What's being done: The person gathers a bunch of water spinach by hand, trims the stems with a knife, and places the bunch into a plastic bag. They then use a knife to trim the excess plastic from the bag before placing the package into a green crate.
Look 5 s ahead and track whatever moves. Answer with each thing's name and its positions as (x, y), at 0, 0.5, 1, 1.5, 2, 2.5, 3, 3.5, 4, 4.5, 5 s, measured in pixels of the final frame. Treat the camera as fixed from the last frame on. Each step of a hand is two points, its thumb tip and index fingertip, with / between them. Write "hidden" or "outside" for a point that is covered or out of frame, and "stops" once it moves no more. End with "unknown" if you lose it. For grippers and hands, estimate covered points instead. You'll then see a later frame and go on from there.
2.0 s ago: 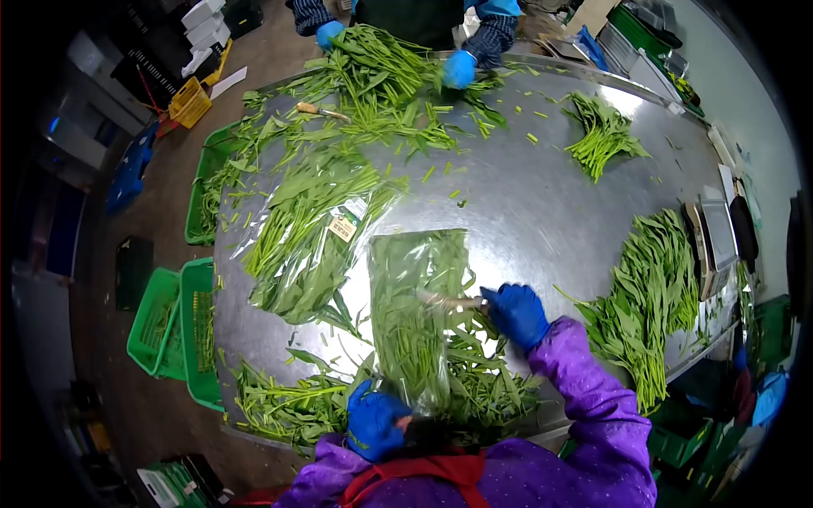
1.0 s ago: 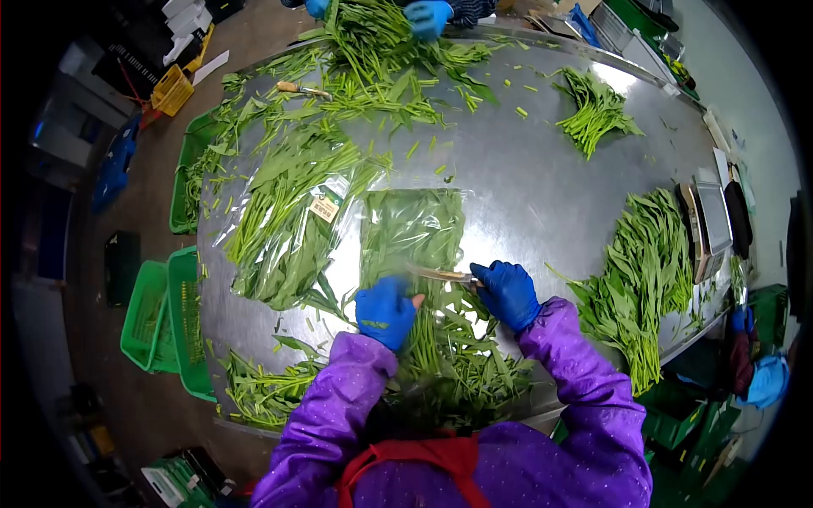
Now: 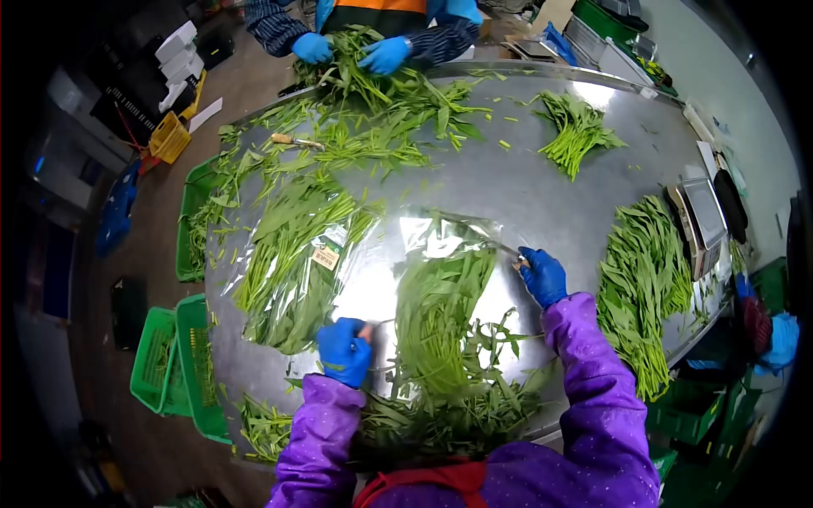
wooden-handled knife: (508, 250) (509, 254) (501, 246) (530, 246) (554, 346) (571, 347) stops
bunch of water spinach: (440, 311) (440, 311) (440, 311) (440, 311) (440, 311) (440, 311) (440, 311) (440, 311) (440, 311) (440, 311) (466, 269)
clear plastic bag: (442, 290) (442, 290) (456, 285) (462, 270) (462, 270) (462, 270) (462, 270) (462, 270) (462, 270) (462, 270) (470, 277)
left hand: (365, 336)/(361, 332) (411, 304)/(397, 273) (456, 242)/(453, 236) (405, 233)/(397, 237) (397, 296)/(390, 282) (454, 387)/(448, 355) (198, 273)/(208, 248) (228, 205)/(213, 181) (438, 361)/(422, 333) (428, 336)/(403, 310) (437, 310)/(443, 309)
right hand: (521, 266)/(522, 251) (519, 264)/(521, 256) (516, 254)/(519, 249) (536, 258)/(540, 248) (554, 360)/(550, 361) (566, 370)/(580, 352) (471, 321)/(483, 281) (449, 388)/(427, 371) (448, 400)/(445, 369) (469, 330)/(488, 308) (460, 321)/(456, 307)

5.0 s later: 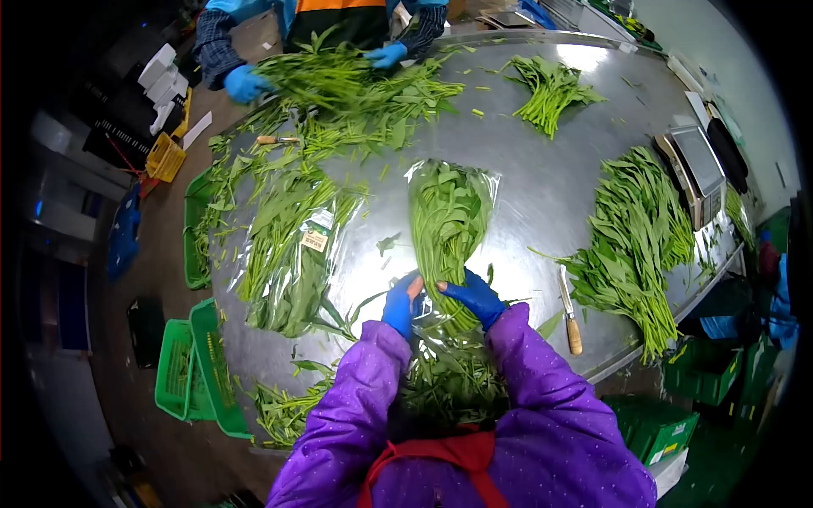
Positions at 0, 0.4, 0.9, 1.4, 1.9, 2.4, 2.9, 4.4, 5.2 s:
bunch of water spinach: (447, 235) (477, 245) (471, 281) (481, 291) (436, 339) (386, 384) (371, 368) (352, 351) (408, 288)
clear plastic bag: (450, 241) (458, 242) (414, 283) (409, 282) (318, 280) (175, 346) (254, 495) hidden hidden
left hand: (419, 275)/(426, 276) (432, 287)/(439, 281) (364, 295)/(374, 293) (387, 291)/(384, 286) (273, 238)/(274, 236) (143, 374)/(143, 374) outside (285, 456)/(284, 451) (380, 307)/(376, 314)
right hand: (442, 284)/(440, 272) (474, 290)/(444, 283) (492, 306)/(463, 303) (532, 305)/(472, 308) (510, 361)/(469, 369) (481, 384)/(449, 393) (453, 378)/(425, 387) (443, 362)/(413, 373) (442, 342)/(431, 317)

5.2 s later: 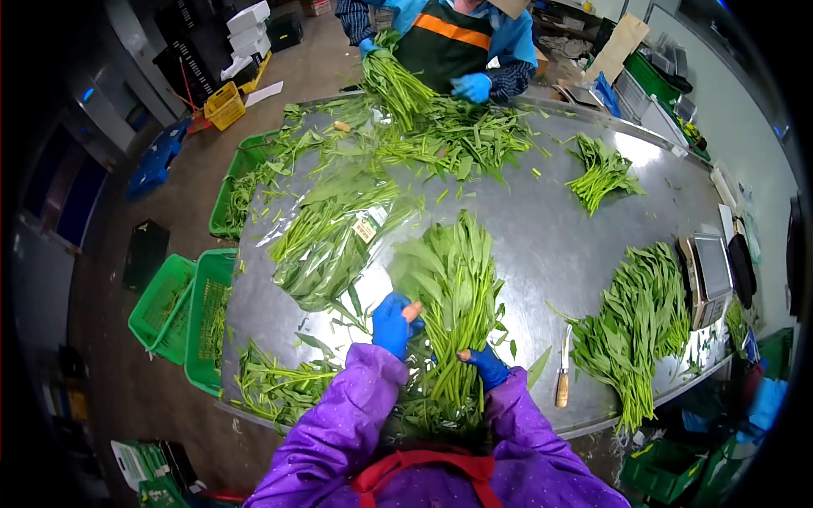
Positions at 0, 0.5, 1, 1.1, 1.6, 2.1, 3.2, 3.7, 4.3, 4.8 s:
bunch of water spinach: (451, 292) (454, 305) (449, 313) (449, 312) (441, 316) (448, 310) (434, 318) (438, 315) (418, 318) (369, 319)
left hand: (418, 302)/(410, 308) (404, 324)/(415, 319) (431, 355)/(433, 345) (437, 355)/(438, 347) (408, 361)/(428, 362) (340, 398)/(355, 403) (440, 364)/(451, 355) (446, 353)/(457, 346) (410, 349)/(431, 342) (362, 357)/(388, 337)
right hand: (459, 351)/(452, 330) (465, 352)/(451, 347) (463, 356)/(442, 354) (457, 357)/(441, 352) (433, 364)/(423, 357) (451, 354)/(435, 352) (459, 356)/(462, 345) (483, 345)/(476, 341) (447, 379)/(439, 366) (490, 385)/(483, 387)

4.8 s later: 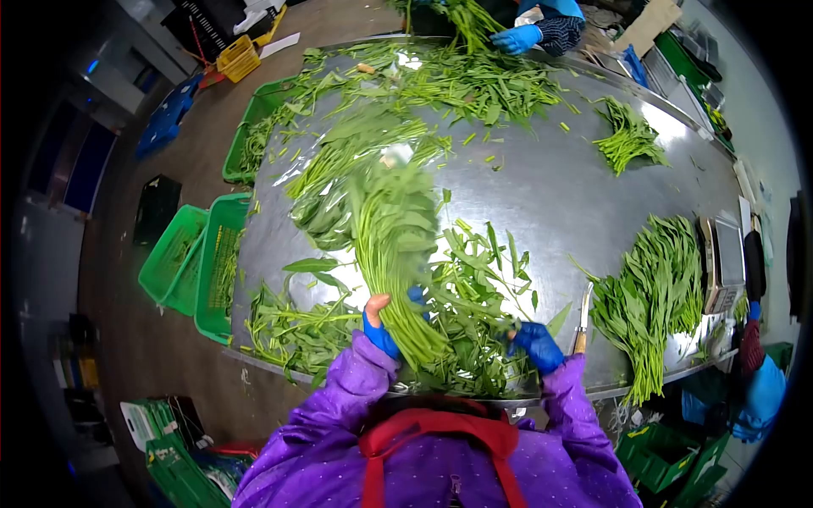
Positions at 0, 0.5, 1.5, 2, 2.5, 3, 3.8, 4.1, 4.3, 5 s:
bunch of water spinach: (394, 254) (410, 286) (427, 290) (432, 294) (415, 288) (403, 285) (405, 298) (417, 303) (426, 297) (421, 294)
left hand: (385, 293)/(411, 275) (402, 333)/(424, 325) (431, 342)/(430, 323) (406, 328)/(430, 318) (420, 338)/(435, 329) (416, 341)/(432, 334) (417, 348)/(430, 338) (420, 353)/(435, 348) (422, 347)/(436, 345) (417, 351)/(428, 344)
right hand: (512, 334)/(504, 337) (415, 312)/(427, 296) (429, 319)/(437, 314) (462, 325)/(459, 321) (432, 332)/(435, 330) (424, 338)/(428, 326) (427, 357)/(428, 332) (449, 342)/(449, 325) (482, 335)/(484, 312) (427, 355)/(439, 339)

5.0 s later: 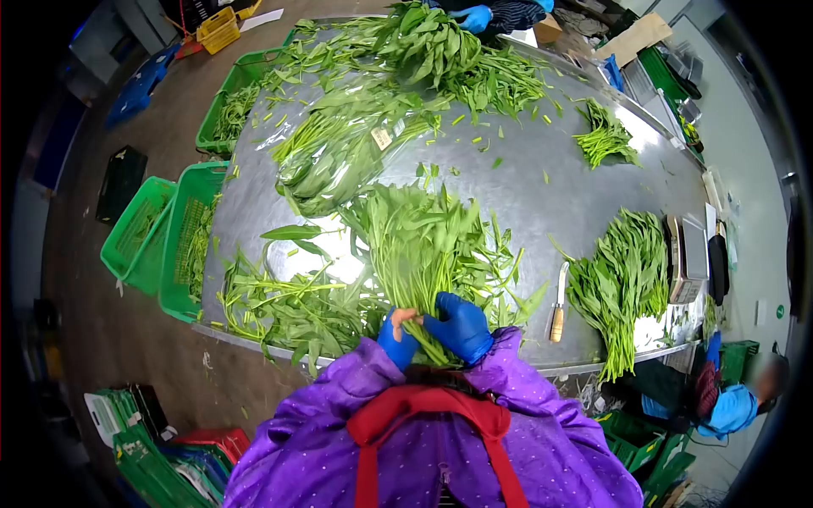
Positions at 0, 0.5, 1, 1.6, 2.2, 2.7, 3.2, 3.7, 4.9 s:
bunch of water spinach: (414, 260) (396, 263) (390, 264) (323, 264) (279, 279) (167, 340) (164, 291) (281, 236) (431, 334)
few loose water spinach stalks: hidden (445, 245) (435, 256) (461, 209) (432, 167) (163, 83) hidden hidden hidden
left hand: (407, 320)/(417, 314) (374, 302)/(411, 291) (374, 313)/(394, 307) (294, 354)/(324, 321) (271, 342)/(291, 328) (191, 413)/(198, 393) (190, 335)/(194, 317) (334, 310)/(329, 287) (428, 346)/(464, 302)
right hand: (424, 320)/(435, 305) (442, 293)/(426, 287) (428, 298)/(410, 301) (472, 233)/(455, 231) (462, 187)/(451, 177) (118, 139)/(122, 130) (184, 281)/(193, 275) (321, 320)/(323, 241) (447, 350)/(422, 350)

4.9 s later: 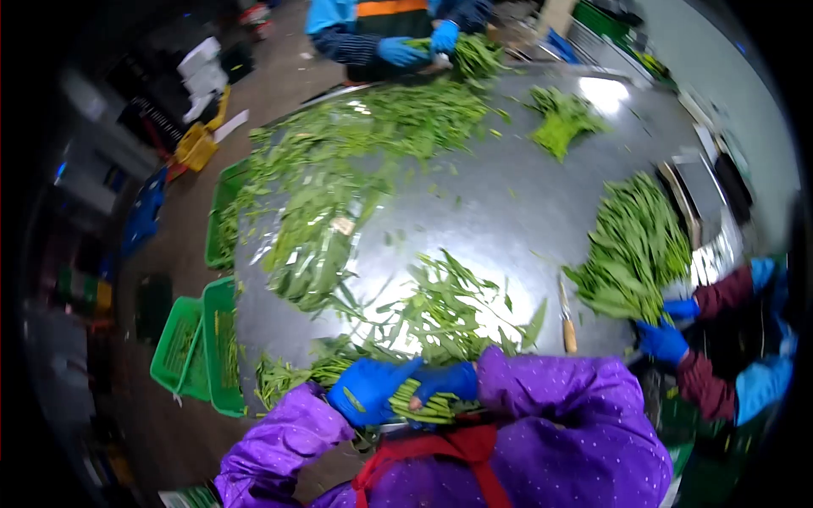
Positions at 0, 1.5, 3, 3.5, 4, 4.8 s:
wooden-handled knife: (567, 315) (412, 294) hidden hidden (541, 272) (524, 291)
bunch of water spinach: (400, 396) (396, 358) (321, 341) (303, 330) (266, 313) (356, 359)
left hand: (404, 406)/(422, 362) (406, 322)/(418, 316) (300, 328)/(293, 299) (268, 318)/(250, 287) (230, 298)/(206, 275) (330, 288)/(339, 273)
right hand: (413, 408)/(398, 410) (435, 314)/(436, 303) (450, 280)/(447, 266) (403, 244)/(411, 239) (543, 289)/(554, 270) (361, 365)/(346, 325)

